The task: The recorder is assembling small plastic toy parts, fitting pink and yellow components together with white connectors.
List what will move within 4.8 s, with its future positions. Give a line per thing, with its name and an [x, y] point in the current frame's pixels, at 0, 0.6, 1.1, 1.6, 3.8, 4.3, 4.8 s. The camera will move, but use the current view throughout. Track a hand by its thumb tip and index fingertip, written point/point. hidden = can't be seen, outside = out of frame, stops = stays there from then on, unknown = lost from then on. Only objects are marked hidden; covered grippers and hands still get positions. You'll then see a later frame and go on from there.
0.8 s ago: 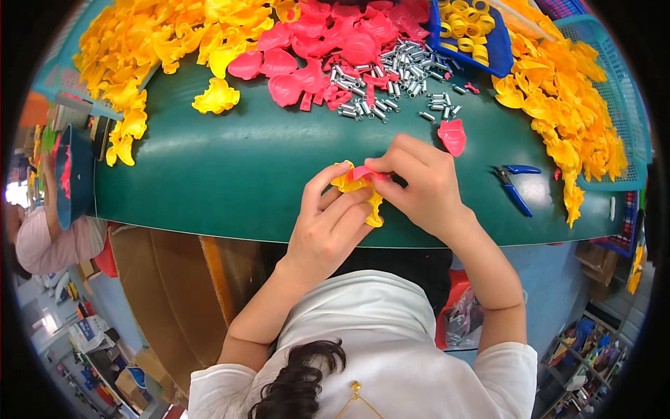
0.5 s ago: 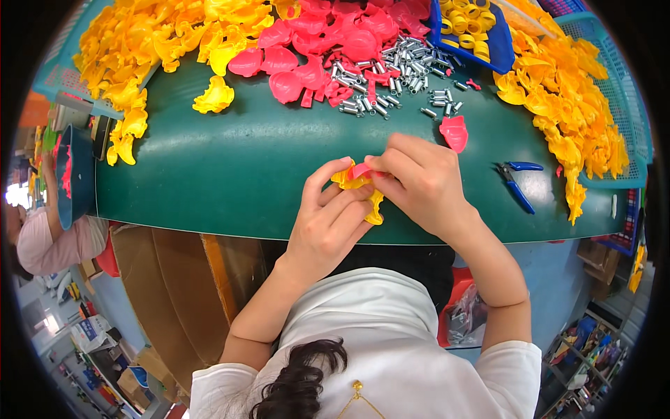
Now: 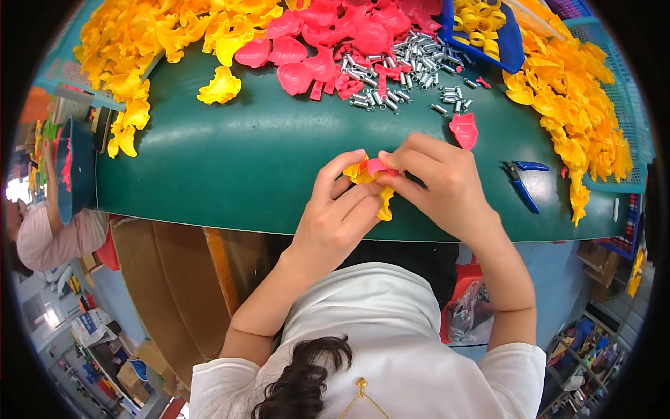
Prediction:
yellow plastic toy body half: [373, 186] [380, 186] [393, 190] [392, 194] [406, 218] [408, 226] [409, 231]
pink plastic shell piece: [378, 166] [376, 166] [384, 175] [382, 177] [402, 200] [402, 207] [407, 205]
small metal spring: [439, 109] [439, 109] [438, 112] [402, 170] [425, 195] [425, 203] [431, 205]
left hand: [373, 208]/[377, 200] [370, 209]/[380, 193] [372, 214]/[387, 189] [372, 215]/[384, 192] [393, 184]/[410, 182] [394, 191]/[411, 193] [403, 185]/[419, 199]
right hand: [393, 175]/[393, 161] [399, 178]/[387, 157] [439, 119]/[440, 106] [407, 173]/[400, 164] [430, 195]/[426, 196] [430, 211]/[432, 205] [434, 218]/[440, 214]

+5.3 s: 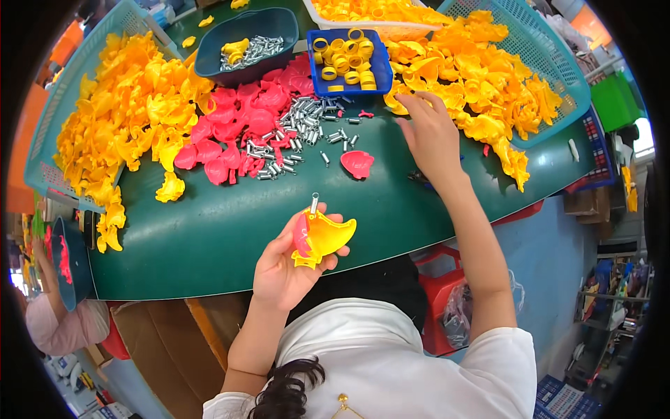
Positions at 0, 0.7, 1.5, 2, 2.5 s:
yellow plastic toy body half: [326, 237] [321, 226] [307, 226] stops
pink plastic shell piece: [301, 235] [310, 238] [298, 244] [285, 237] [290, 237]
small metal spring: [314, 203] [297, 210] [280, 217] [280, 207] [287, 206]
yellow plastic toy body half: [397, 102] [381, 216] [367, 212] [357, 214] [357, 214]
left hand: [286, 228]/[318, 206] [292, 232]/[309, 205] [276, 238]/[302, 201] [257, 228]/[302, 202] [257, 223]/[306, 204]
right hand: [400, 121]/[398, 104] [370, 239]/[362, 183] [373, 238]/[365, 203] [356, 167]/[351, 154] [295, 147]/[292, 139]

